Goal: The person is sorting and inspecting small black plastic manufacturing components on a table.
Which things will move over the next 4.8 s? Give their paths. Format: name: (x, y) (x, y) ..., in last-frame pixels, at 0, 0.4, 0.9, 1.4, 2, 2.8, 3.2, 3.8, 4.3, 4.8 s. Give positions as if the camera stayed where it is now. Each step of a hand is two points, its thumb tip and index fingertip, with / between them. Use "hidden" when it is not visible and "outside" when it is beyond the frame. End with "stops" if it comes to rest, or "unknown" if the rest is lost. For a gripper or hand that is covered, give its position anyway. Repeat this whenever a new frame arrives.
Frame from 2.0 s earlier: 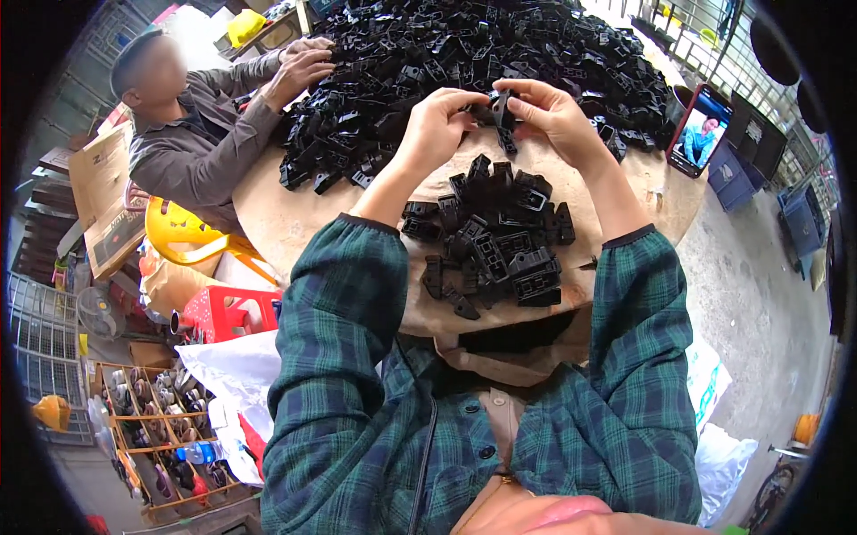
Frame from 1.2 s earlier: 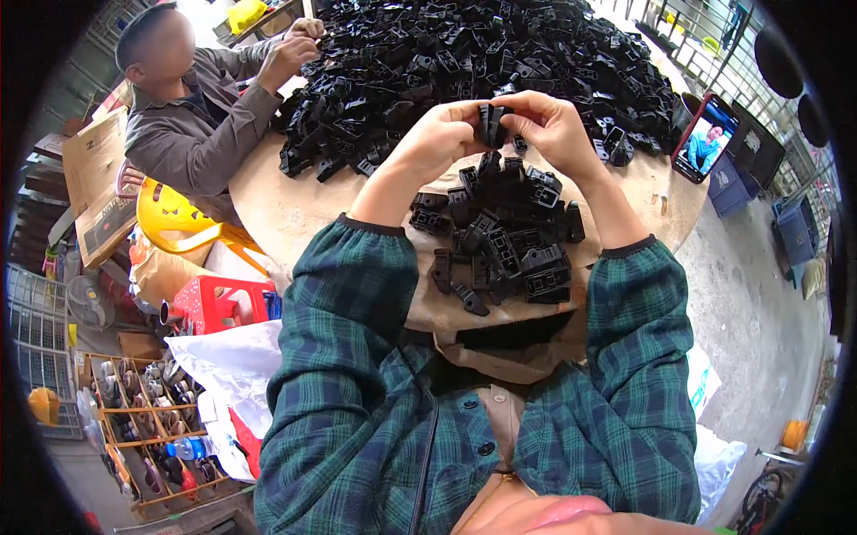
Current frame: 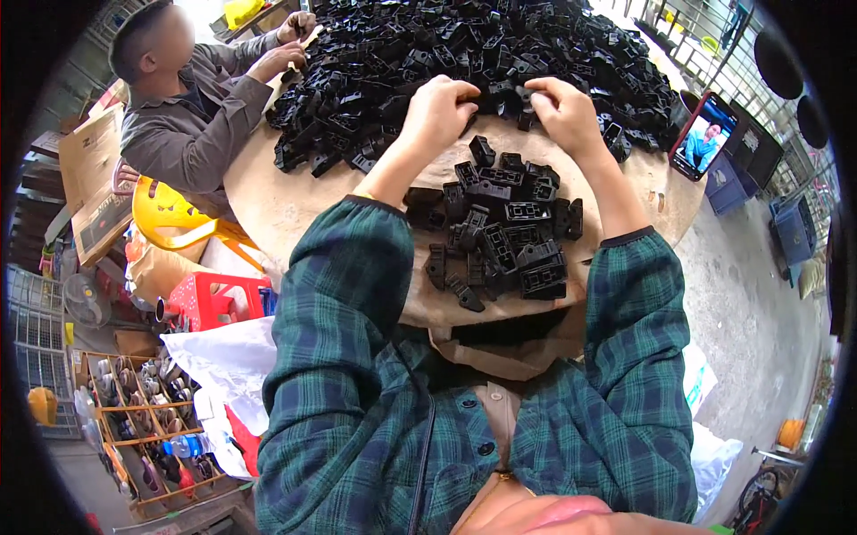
black plastic component: hidden hidden (525, 114) (535, 108) (507, 83) (483, 106) (472, 136) hidden hidden hidden
small pile of black plastic components: (503, 233) (503, 233) (503, 233) (503, 233) (503, 233) (503, 233) (503, 233) (507, 234) (553, 291) hidden
left hand: (476, 108)/(477, 92) (495, 107)/(505, 83) (507, 94)/(502, 80) (515, 124)/(529, 118) (497, 88)/(505, 77) (496, 98)/(497, 83) (485, 132)/(492, 114) (515, 294)/(500, 203) (529, 349)/(561, 299) (512, 379)/(522, 366)
right hand: (536, 97)/(530, 83) (544, 79)/(542, 68) (549, 76)/(547, 66) (555, 72)/(553, 62) (521, 90)/(519, 70) (505, 124)/(496, 82) (495, 155)/(480, 117) (531, 257)/(516, 212) (564, 332)/(566, 295) (580, 350)/(591, 321)

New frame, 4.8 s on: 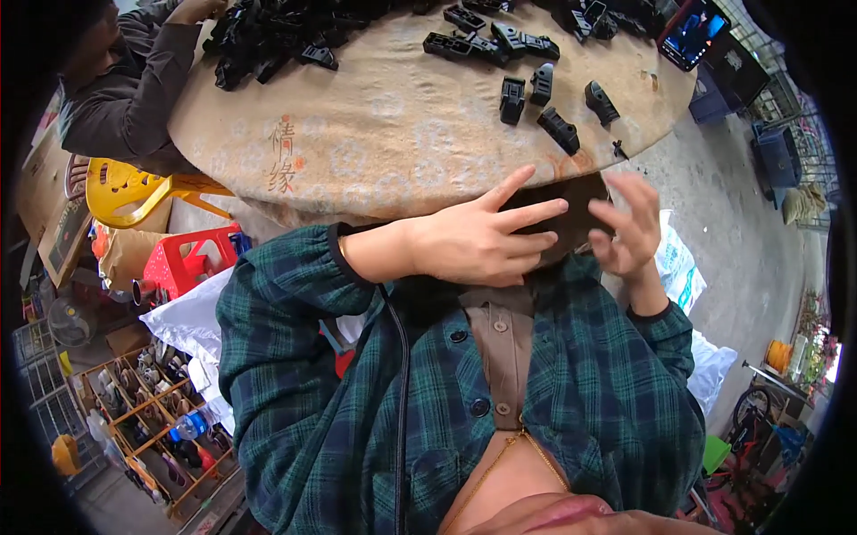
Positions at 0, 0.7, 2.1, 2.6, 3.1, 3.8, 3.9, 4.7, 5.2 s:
left hand: (517, 268)/(527, 252) (504, 55)/(499, 35) (425, 261)/(450, 246) (327, 166)/(318, 145) (373, 164)/(369, 151) (319, 199)/(328, 196) (309, 198)/(319, 197) (388, 32)/(334, 2) outside
right hand: (591, 229)/(598, 196) (488, 87)/(493, 12) (529, 261)/(517, 240) (414, 188)/(396, 172) (425, 189)/(405, 174) (338, 66)/(306, 38) (318, 72)/(283, 44) (431, 26)/(416, 8) outside

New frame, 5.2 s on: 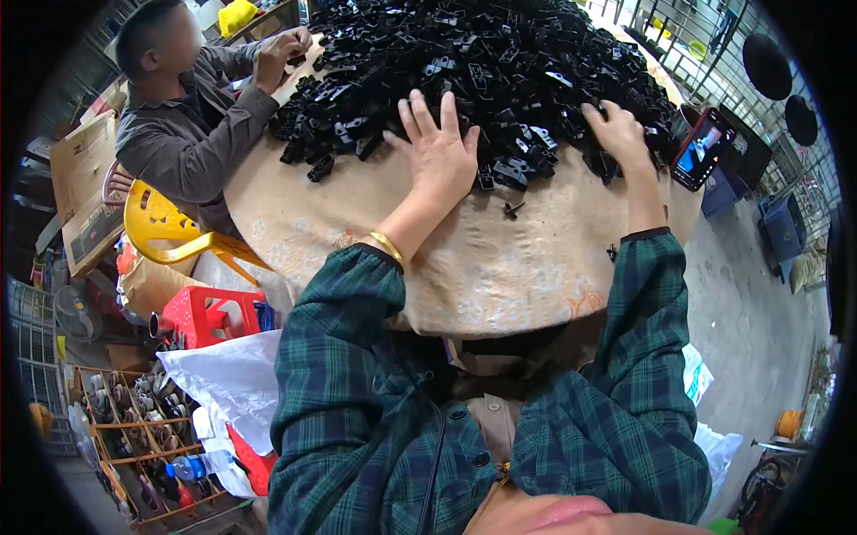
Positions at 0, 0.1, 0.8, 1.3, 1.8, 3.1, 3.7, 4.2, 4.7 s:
black plastic component: hidden hidden hidden hidden hidden (514, 129) (502, 120) (496, 132) (489, 137)
left hand: (474, 131)/(443, 95) (478, 132)/(455, 95) (502, 173)/(511, 143) (521, 156)/(517, 171) (531, 175)/(530, 203) (501, 146)/(496, 140) (480, 121)/(494, 104) (497, 146)/(495, 130) (488, 134)/(489, 117)
right hand: (585, 106)/(609, 102) (556, 103)/(584, 94) (467, 159)/(463, 124) (513, 111)/(441, 134) (536, 121)/(443, 137) (516, 131)/(517, 108) (510, 137)/(512, 107) (512, 149)/(507, 118) (499, 154)/(498, 127)

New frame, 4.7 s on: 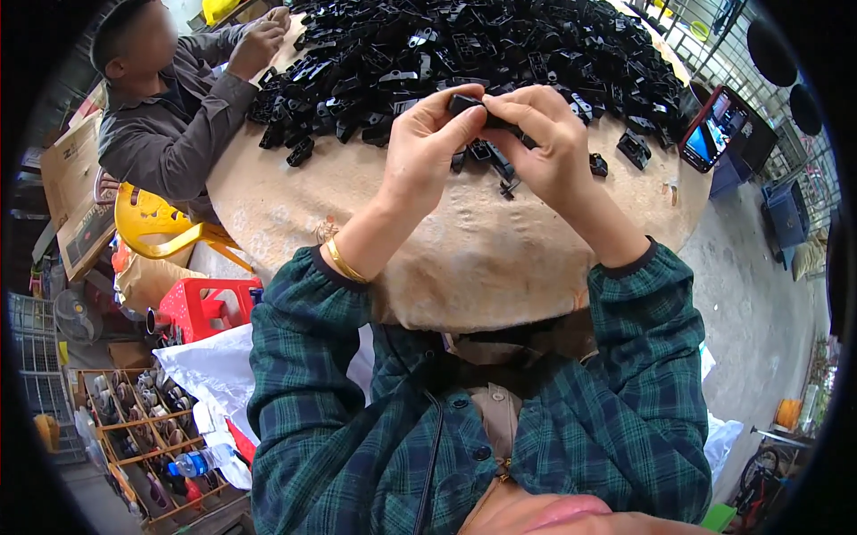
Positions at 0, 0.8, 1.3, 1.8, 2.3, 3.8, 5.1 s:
black plastic component: (478, 111) (494, 217) stops
black plastic component: hidden (495, 151) (507, 109) (504, 114) (500, 107) (474, 207) (474, 207)
black plastic component: hidden hidden hidden hidden hidden (538, 128) (499, 102)
left hand: (477, 108)/(479, 89) (475, 168)/(481, 135) (481, 136)/(488, 111) (489, 127)/(488, 104) (487, 125)/(489, 101) (449, 158)/(478, 142) (482, 117)/(486, 100)
right hand: (492, 130)/(489, 100) (516, 150)/(501, 141) (527, 110)/(512, 93) (524, 116)/(510, 100) (521, 112)/(507, 96) (525, 124)/(531, 109) (510, 119)/(505, 89)

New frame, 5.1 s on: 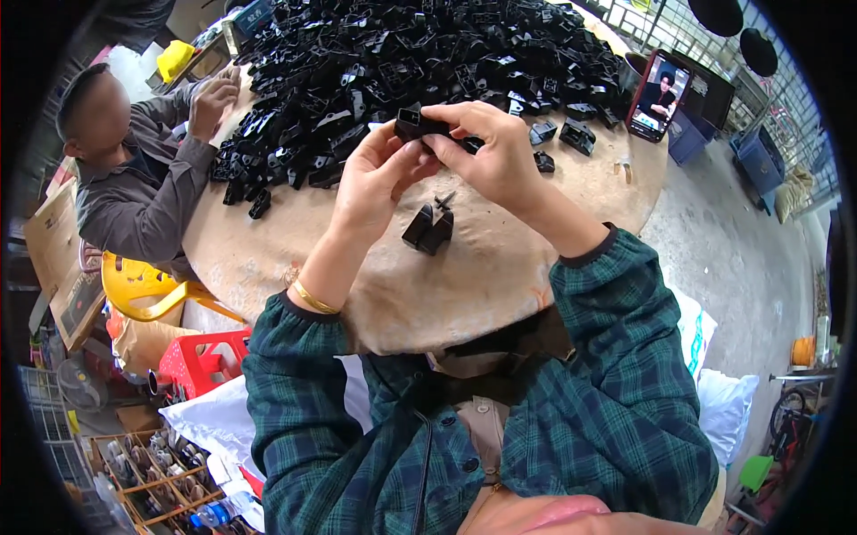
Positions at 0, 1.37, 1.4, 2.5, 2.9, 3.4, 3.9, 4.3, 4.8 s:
black plastic component: (419, 126) (428, 219) stops
black plastic component: hidden (475, 164) (472, 167) (413, 162) (405, 175) (406, 176) (422, 147) (442, 201) (439, 210)
black plastic component: hidden hidden hidden hidden hidden hidden hidden (496, 143) (441, 123)
left hand: (413, 141)/(416, 123) (363, 174)/(365, 155) (360, 179)/(363, 158) (388, 132)/(407, 134) (398, 136)/(418, 155) (403, 144)/(422, 154) (416, 159)/(422, 134) (446, 209)/(452, 187) (430, 155)/(428, 139)
right hand: (439, 138)/(429, 110) (475, 177)/(481, 157) (475, 177)/(480, 158) (433, 168)/(411, 148) (436, 170)/(410, 152) (434, 169)/(412, 156) (433, 168)/(422, 137) (480, 160)/(493, 128) (450, 139)/(451, 108)

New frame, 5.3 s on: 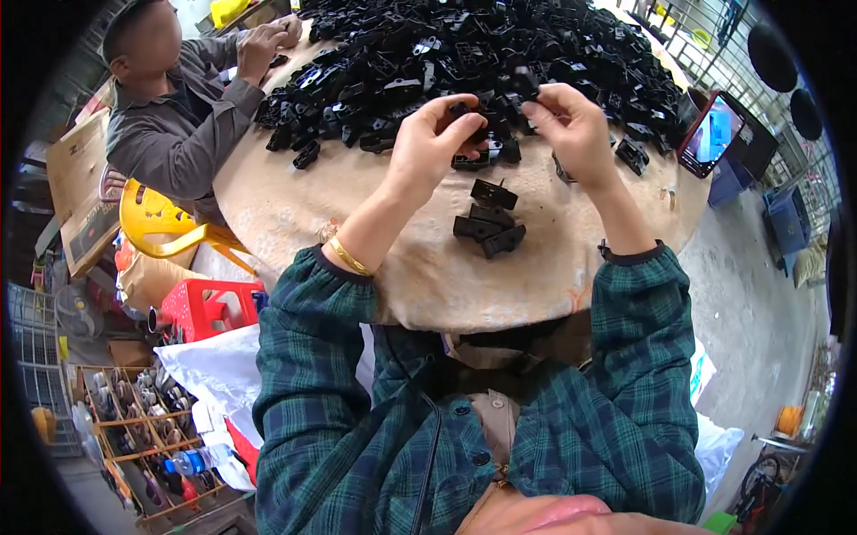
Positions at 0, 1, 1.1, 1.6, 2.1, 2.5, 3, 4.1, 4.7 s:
black plastic component: (462, 123) (479, 115) (480, 113) (489, 116) (487, 118) (483, 119) (433, 213) stops
black plastic component: (564, 169) (564, 169) (564, 169) (564, 169) (564, 169) (564, 169) (565, 163) (481, 105) (474, 110)
left hand: (473, 115)/(475, 102) (476, 134)/(487, 99) (477, 130)/(485, 110) (491, 137)/(483, 120) (494, 136)/(485, 110) (491, 120)/(496, 107) (470, 193)/(463, 177) (471, 116)/(472, 99) (469, 108)/(471, 85)
right hand: (527, 113)/(529, 101) (498, 141)/(495, 109) (501, 133)/(498, 105) (506, 139)/(499, 114) (504, 146)/(505, 113) (498, 142)/(506, 103) (579, 175)/(578, 150) (495, 118)/(498, 69) (478, 131)/(482, 78)

